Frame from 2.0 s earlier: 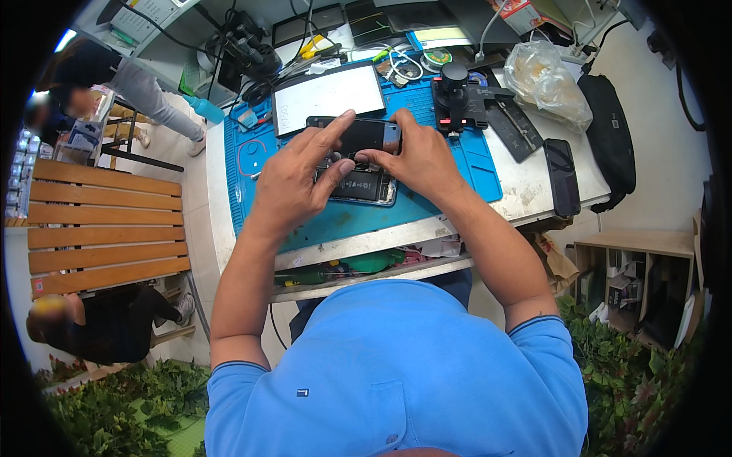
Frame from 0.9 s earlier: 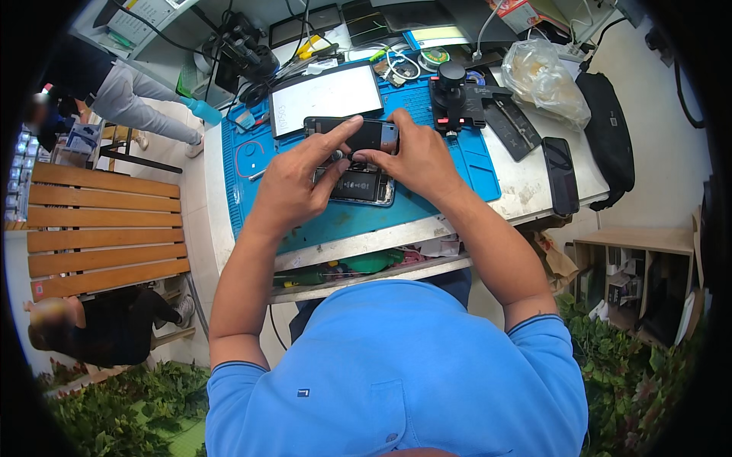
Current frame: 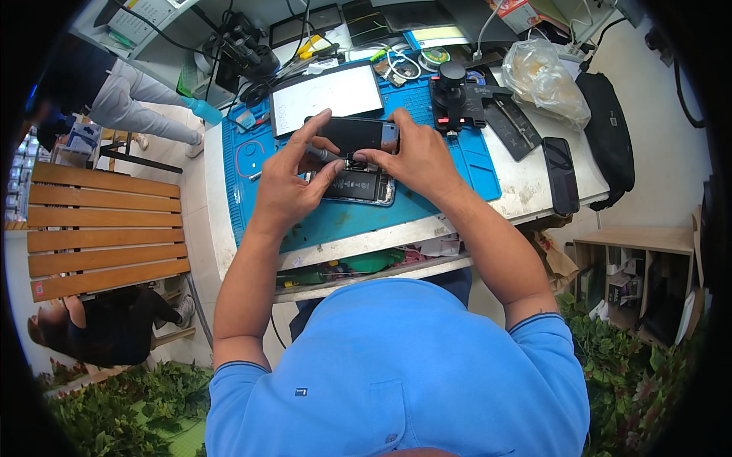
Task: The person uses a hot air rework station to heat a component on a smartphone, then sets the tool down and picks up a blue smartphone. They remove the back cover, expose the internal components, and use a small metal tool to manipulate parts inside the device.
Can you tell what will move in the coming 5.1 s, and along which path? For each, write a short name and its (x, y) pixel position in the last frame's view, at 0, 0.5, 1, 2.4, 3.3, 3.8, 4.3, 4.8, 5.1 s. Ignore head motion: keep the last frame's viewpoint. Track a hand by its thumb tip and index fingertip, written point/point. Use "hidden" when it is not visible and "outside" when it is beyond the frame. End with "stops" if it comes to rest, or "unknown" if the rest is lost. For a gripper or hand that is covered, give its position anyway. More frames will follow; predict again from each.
gray precision screwdriver: (324, 154) (271, 82) (298, 67) (261, 195) stops
left hand: (340, 167)/(327, 111) (298, 88)/(286, 69) (323, 81)/(307, 66) (360, 171)/(364, 162) (357, 173)/(360, 163) (357, 172)/(365, 161) (359, 170)/(371, 152) (360, 179)/(369, 166) (368, 174)/(375, 161)
right hand: (357, 158)/(392, 131) (358, 159)/(391, 128) (359, 160)/(390, 128) (360, 155)/(388, 126) (358, 146)/(385, 128) (362, 145)/(387, 127) (376, 153)/(389, 126) stops

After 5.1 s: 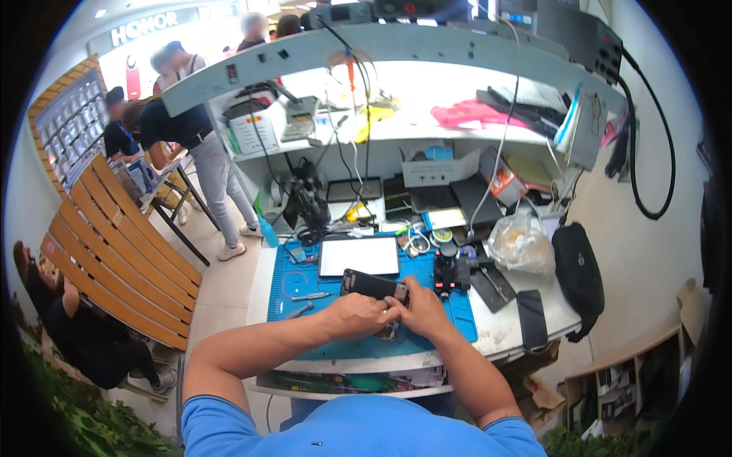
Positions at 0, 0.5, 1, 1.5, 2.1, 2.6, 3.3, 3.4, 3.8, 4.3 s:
left hand: (380, 319)/(386, 310) (384, 317)/(393, 309) (383, 316)/(391, 307) (382, 313)/(390, 303) (375, 316)/(381, 310) (366, 327)/(369, 319) (374, 331)/(380, 314) (371, 335)/(380, 318) (367, 339)/(375, 324) (369, 336)/(369, 324)

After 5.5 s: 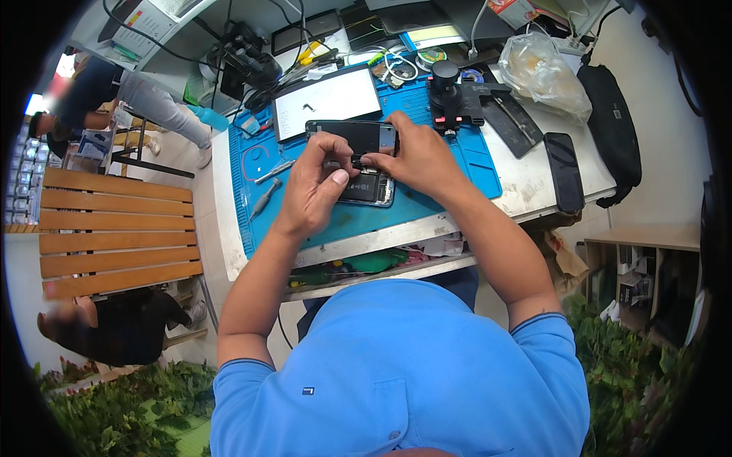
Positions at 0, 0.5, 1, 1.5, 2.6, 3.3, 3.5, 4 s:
gray precision screwdriver: (264, 199) (264, 199) (264, 199) hidden (299, 148) (322, 154) stops
left hand: (343, 172)/(345, 153) (367, 198)/(372, 174) (345, 171)/(350, 159) (300, 163)/(298, 154) (318, 161)/(292, 118) (340, 165)/(325, 122) stops

